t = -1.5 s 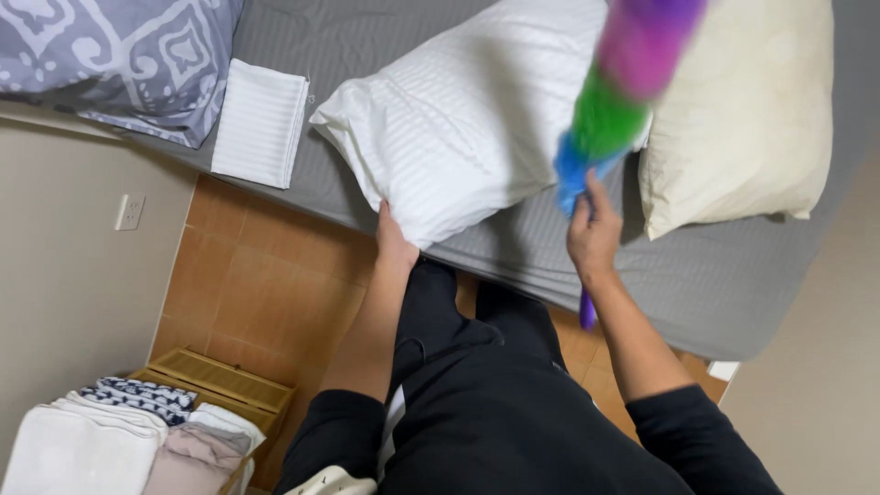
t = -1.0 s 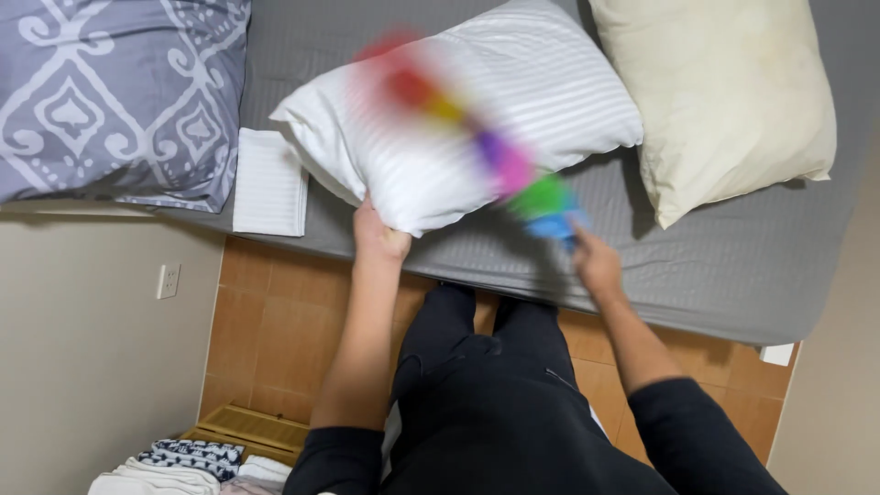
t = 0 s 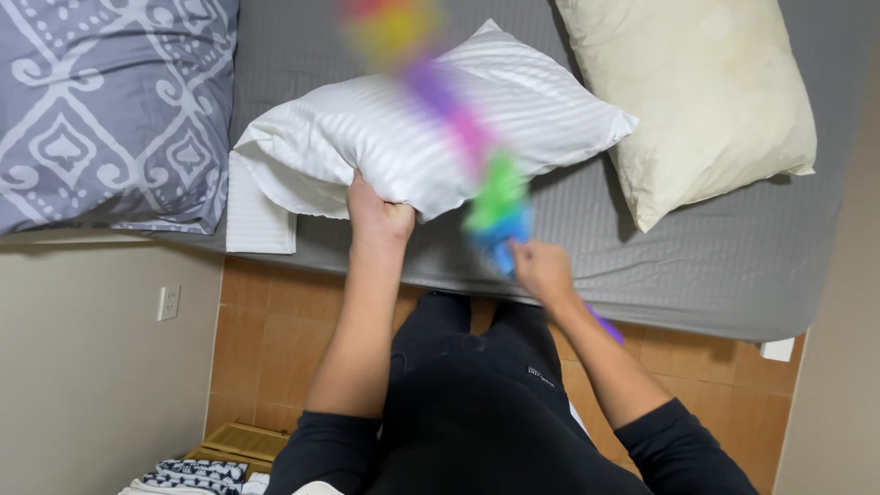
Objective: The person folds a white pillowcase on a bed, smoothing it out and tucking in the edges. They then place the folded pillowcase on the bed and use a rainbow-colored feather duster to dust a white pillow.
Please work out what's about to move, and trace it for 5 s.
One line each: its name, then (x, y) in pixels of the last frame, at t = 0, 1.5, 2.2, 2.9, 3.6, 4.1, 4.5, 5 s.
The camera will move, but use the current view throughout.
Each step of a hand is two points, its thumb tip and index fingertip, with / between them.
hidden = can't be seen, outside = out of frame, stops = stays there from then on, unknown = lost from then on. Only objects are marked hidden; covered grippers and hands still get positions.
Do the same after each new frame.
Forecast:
white striped pillow: (433, 135) (432, 177) (412, 180) (446, 199) (434, 206) (416, 184) (400, 132) (404, 146)
rainbow feather duster: (472, 142) (488, 92) (512, 107) (436, 128) (551, 88) (561, 137) (576, 124) outside
left hand: (360, 159)/(376, 136) (370, 290)/(368, 297) (347, 240)/(341, 227) (359, 264)/(351, 254) (377, 320)/(378, 333) (343, 239)/(367, 225) (372, 155)/(386, 141) (420, 177)/(402, 150)
right hand: (525, 236)/(532, 250) (531, 162)/(523, 133) (548, 171)/(541, 149) (539, 173)/(519, 148) (594, 146)/(585, 129) (590, 224)/(582, 199) (594, 189)/(586, 171) (536, 106)/(500, 74)

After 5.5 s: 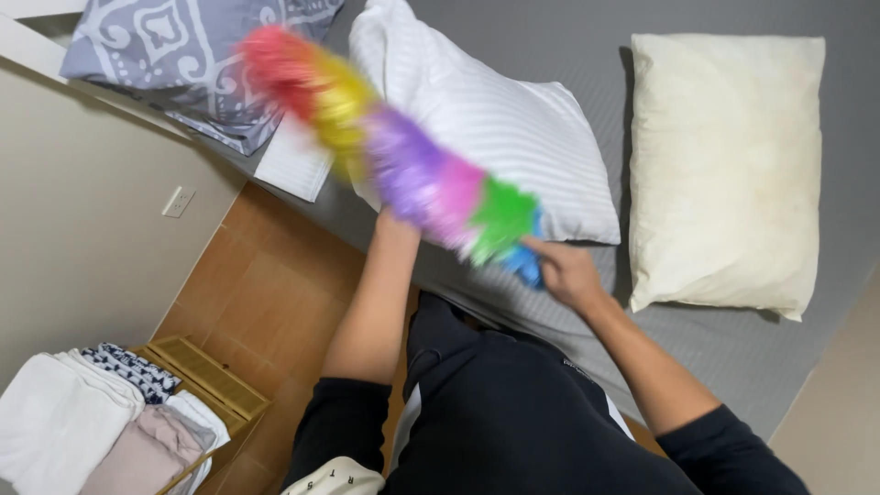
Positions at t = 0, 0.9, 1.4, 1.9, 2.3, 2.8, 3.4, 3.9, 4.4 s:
white striped pillow: (484, 138) (465, 181) (466, 203) (445, 188) (586, 120) (478, 234) (498, 232) (510, 254) (502, 251)
rainbow feather duster: (451, 199) (410, 231) (334, 244) (596, 201) (530, 129) (478, 200) (513, 211) (538, 209) (662, 227)
left hand: (411, 142)/(427, 134) (346, 225)/(361, 226) (333, 242)/(334, 244) (374, 143)/(365, 140) (432, 121)/(416, 72) (345, 268)/(353, 256) (405, 255)/(379, 239) (391, 254)/(378, 243) (361, 236)/(354, 237)
right hand: (551, 252)/(532, 227) (505, 275)/(491, 251) (448, 267)/(439, 251) (612, 268)/(619, 258) (598, 240)/(603, 209) (514, 292)/(515, 277) (512, 295)/(516, 280) (540, 293)/(539, 286) (648, 314)/(656, 297)

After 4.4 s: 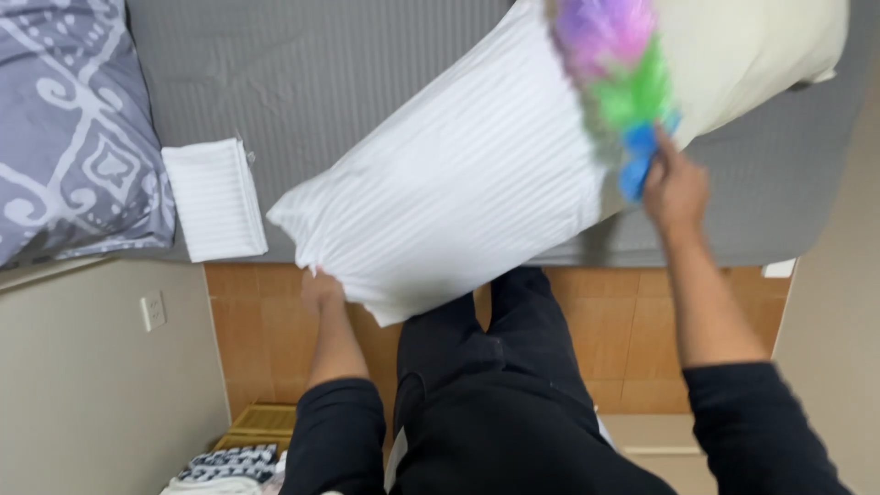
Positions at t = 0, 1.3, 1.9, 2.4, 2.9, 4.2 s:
white striped pillow: (461, 172) (425, 218) (429, 184) (399, 160) (350, 186) (396, 166)
rainbow feather duster: (619, 48) (369, 327) (527, 196) (300, 176) (294, 223) (440, 205)
left hand: (318, 261)/(313, 264) (286, 284)/(313, 256) (329, 284)/(326, 283) (292, 282)/(308, 267) (289, 286)/(281, 277) (260, 250)/(276, 221)
right hand: (652, 163)/(651, 137) (480, 304)/(458, 289) (538, 290)/(542, 275) (385, 232)/(380, 215) (362, 219)/(361, 209) (508, 283)/(511, 281)

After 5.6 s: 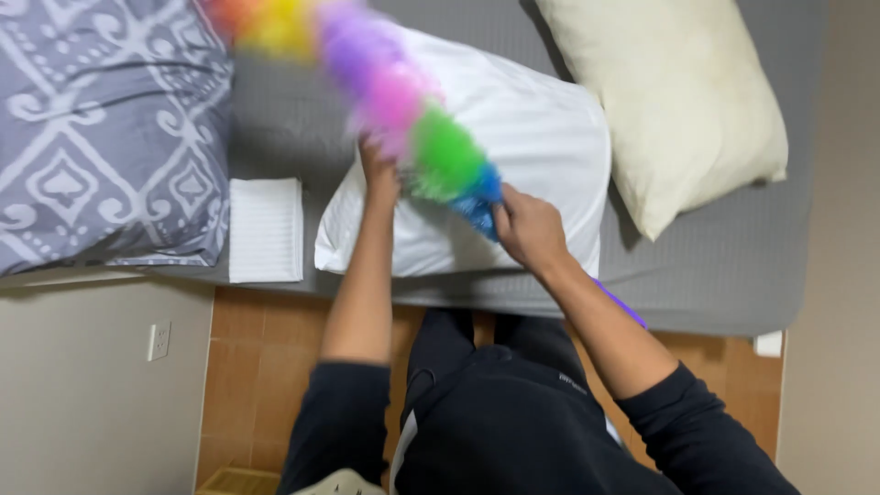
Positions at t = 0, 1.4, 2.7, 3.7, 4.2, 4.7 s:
white striped pillow: (474, 151) (394, 115) (419, 127) (387, 180) (392, 202) (409, 216)
rainbow feather duster: (404, 113) (523, 30) (507, 137) (360, 231) (356, 228) (485, 49)
left hand: (379, 139)/(380, 134) (342, 12)/outside (339, 165)/(364, 142) (400, 291)/(396, 277) (389, 330)/(384, 328) (365, 342)/(366, 348)
right hand: (510, 201)/(505, 190) (559, 135)/(562, 139) (547, 216)/(548, 223) (433, 178)/(438, 175) (416, 165)/(431, 163) (533, 137)/(515, 116)

